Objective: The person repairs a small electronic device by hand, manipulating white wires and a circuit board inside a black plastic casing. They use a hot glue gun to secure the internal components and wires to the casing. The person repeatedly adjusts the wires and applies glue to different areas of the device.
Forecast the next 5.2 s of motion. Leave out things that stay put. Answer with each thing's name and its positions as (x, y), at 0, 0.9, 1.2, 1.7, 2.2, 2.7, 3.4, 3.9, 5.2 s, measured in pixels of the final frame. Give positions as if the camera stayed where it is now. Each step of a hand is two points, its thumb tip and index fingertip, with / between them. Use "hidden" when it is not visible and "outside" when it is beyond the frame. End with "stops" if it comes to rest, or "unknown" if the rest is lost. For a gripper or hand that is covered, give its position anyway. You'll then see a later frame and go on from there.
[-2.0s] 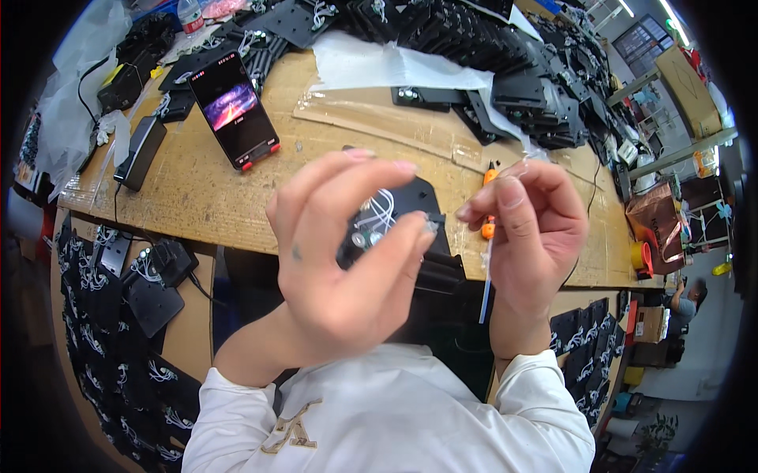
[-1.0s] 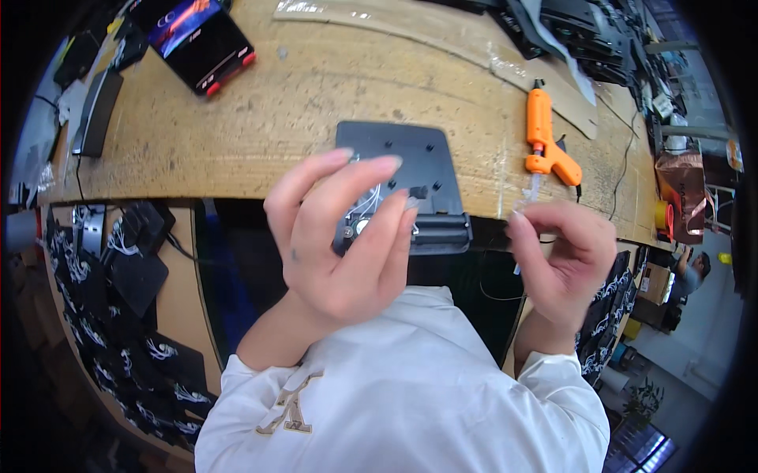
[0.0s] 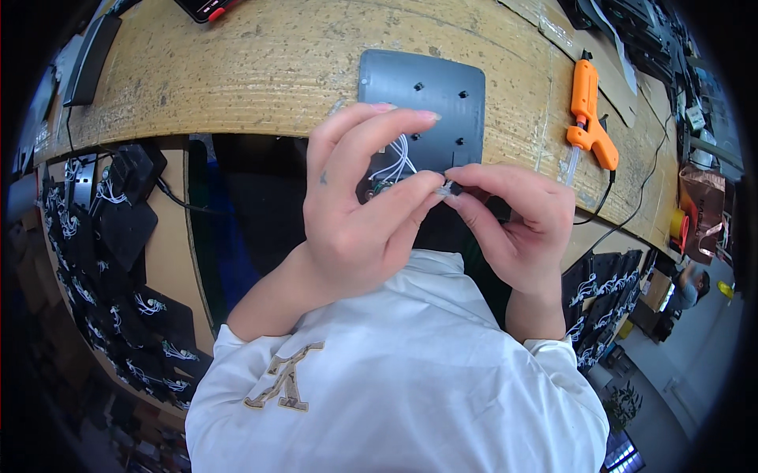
black plastic casing with circuit board and white wires: (420, 128) (427, 121) (429, 108) (408, 114) (398, 117) (402, 121) (404, 126) (396, 126) (404, 132)
left hand: (423, 191)/(434, 174) (383, 193)/(389, 177) (410, 210)/(416, 181) (396, 210)/(412, 196) (386, 227)/(401, 206) (378, 218)/(384, 203) (379, 224)/(381, 209) (393, 241)/(389, 228) (385, 237)/(390, 216)
right hand: (455, 196)/(458, 175) (445, 211)/(456, 195) (450, 209)/(457, 197) (426, 211)/(440, 196) (409, 225)/(413, 206) (411, 221)/(412, 207) (400, 225)/(418, 209) (409, 231)/(441, 221) (545, 207)/(552, 200)

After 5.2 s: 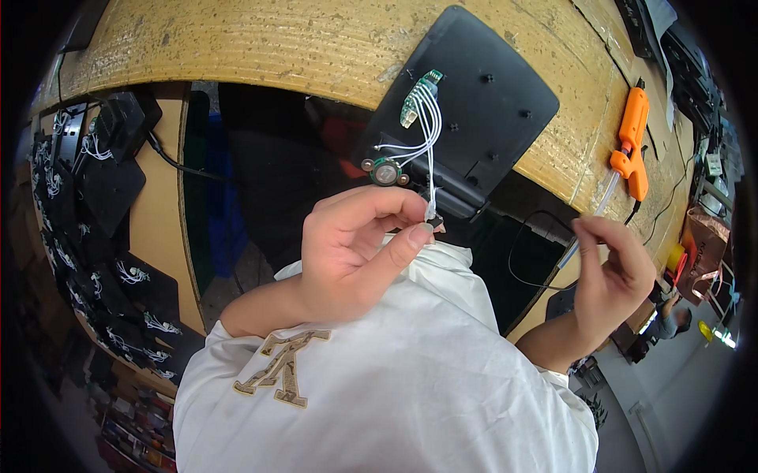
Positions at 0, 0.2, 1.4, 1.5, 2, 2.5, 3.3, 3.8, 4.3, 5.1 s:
black plastic casing with circuit board and white wires: (459, 118) (454, 123) hidden hidden hidden (227, 313) (221, 239) (332, 102) (350, 124) (333, 129)
left hand: (418, 235)/(426, 211) (414, 228)/(414, 215) (340, 106)/(340, 91) (339, 105)/(340, 93) (282, 116)/(285, 107) (123, 254)/(183, 271) (119, 264)/(141, 155) (294, 208)/(324, 147) (368, 211)/(364, 162) (358, 203)/(349, 150)
right hand: (579, 227)/(588, 222) (494, 231)/(514, 217) (463, 144)/(476, 112) (460, 142)/(475, 112) (423, 181)/(431, 169) (400, 177)/(403, 180) (354, 246)/(329, 164) (410, 229)/(445, 206) (453, 184)/(455, 160) (414, 222)/(409, 183)

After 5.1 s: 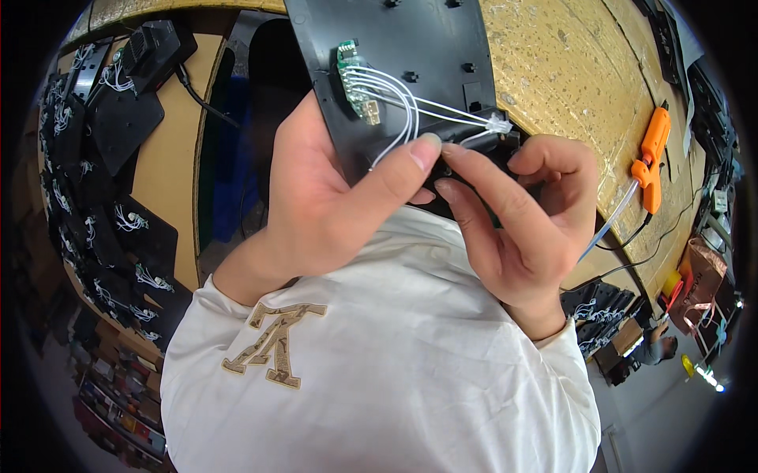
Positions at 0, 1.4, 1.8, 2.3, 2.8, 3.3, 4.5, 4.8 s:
black plastic casing with circuit board and white wires: (405, 73) (405, 54) (407, 48) (421, 43) (421, 60) (416, 52) (410, 59) (408, 52)
left hand: (419, 150)/(414, 98) (381, 115)/(403, 64) (416, 127)/(413, 58) (453, 175)/(433, 61) (455, 224)/(430, 82) (449, 179)/(414, 61) (404, 164)/(403, 75) (412, 197)/(401, 71)
right hand: (456, 188)/(466, 143) (518, 172)/(545, 185) (564, 213)/(577, 219) (490, 159)/(504, 146) (475, 164)/(483, 162) (488, 162)/(478, 165) (461, 195)/(482, 147) (455, 179)/(485, 158)

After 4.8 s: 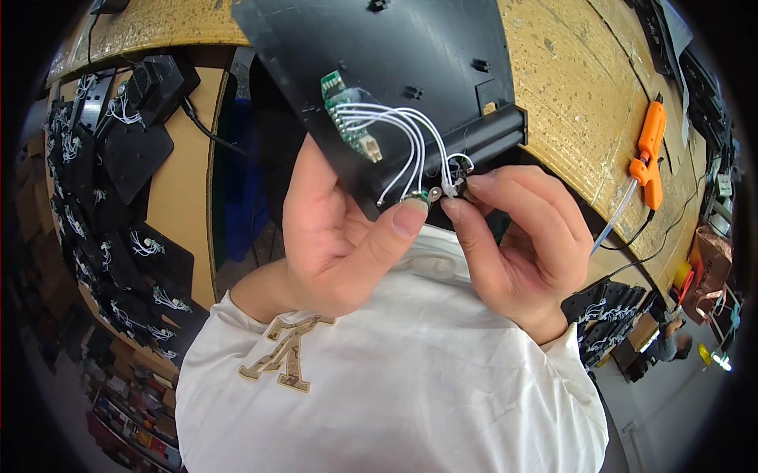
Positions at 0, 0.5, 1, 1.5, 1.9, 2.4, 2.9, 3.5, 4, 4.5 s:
black plastic casing with circuit board and white wires: (397, 83) (391, 83) (421, 90) (414, 105) (402, 100) (418, 99) (415, 75) (393, 66) (392, 85) (411, 82)
left hand: (410, 220)/(391, 104) (432, 226)/(401, 126) (439, 197)/(423, 99) (444, 248)/(421, 122) (442, 256)/(423, 134) (444, 227)/(428, 115) (446, 187)/(434, 90) (440, 206)/(407, 88) (435, 208)/(399, 90) (442, 194)/(394, 83)
right hand: (451, 199)/(476, 178) (460, 182)/(476, 171) (488, 171)/(488, 161) (493, 182)/(498, 176) (481, 192)/(498, 182) (476, 189)/(500, 175) (485, 175)/(503, 155) (473, 170)/(492, 156) (473, 184)/(485, 172) (482, 195)/(499, 182)

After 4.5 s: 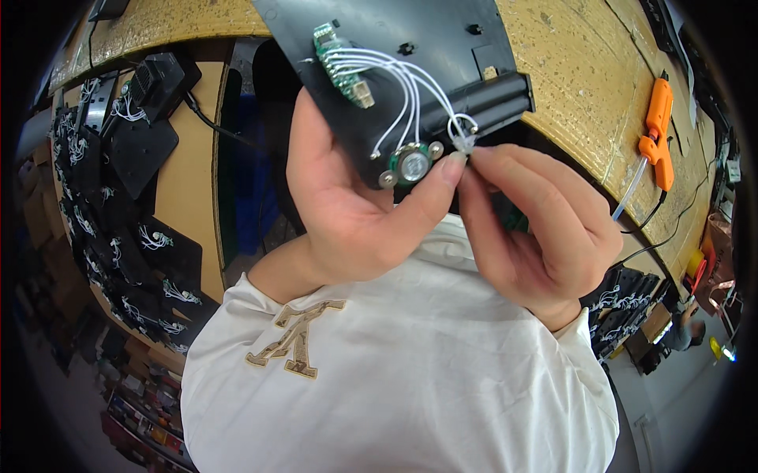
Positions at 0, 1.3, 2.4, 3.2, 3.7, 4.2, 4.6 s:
black plastic casing with circuit board and white wires: (403, 57) (406, 79) outside outside outside outside outside
left hand: (443, 168)/(385, 58) (404, 219)/(353, 79) (566, 61)/outside (537, 30)/outside (535, 30)/outside (541, 22)/outside (538, 27)/outside
right hand: (484, 169)/(499, 153) (459, 209)/(543, 76) (582, 85)/(608, 57) (557, 41)/(564, 21) (559, 33)/(573, 21) (567, 35)/(576, 25) (563, 35)/(579, 26)

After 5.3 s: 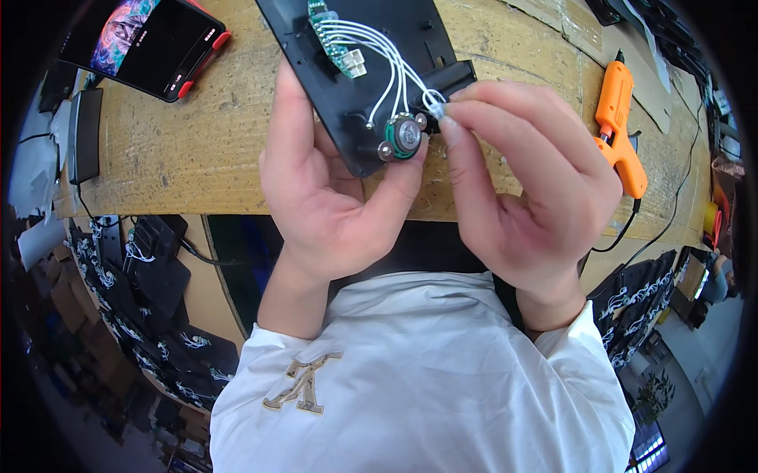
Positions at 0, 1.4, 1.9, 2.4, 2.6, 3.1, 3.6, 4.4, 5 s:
black plastic casing with circuit board and white wires: (365, 53) (363, 41) (370, 47) (380, 50) (374, 44) (376, 28) (362, 39) (357, 87) (451, 56)
left hand: (416, 143)/(338, 35) (439, 160)/(329, 25) (453, 185)/(345, 26) (447, 163)/(347, 21) (417, 144)/(336, 21) (411, 134)/(321, 25) (391, 182)/(261, 55) (370, 198)/(210, 124) (413, 219)/(338, 84)
right hand: (466, 121)/(466, 107) (475, 128)/(489, 91) (438, 156)/(445, 124) (443, 147)/(449, 132) (437, 142)/(442, 120) (435, 141)/(432, 126) (433, 176)/(493, 48) (440, 248)/(505, 155) (452, 206)/(499, 118)

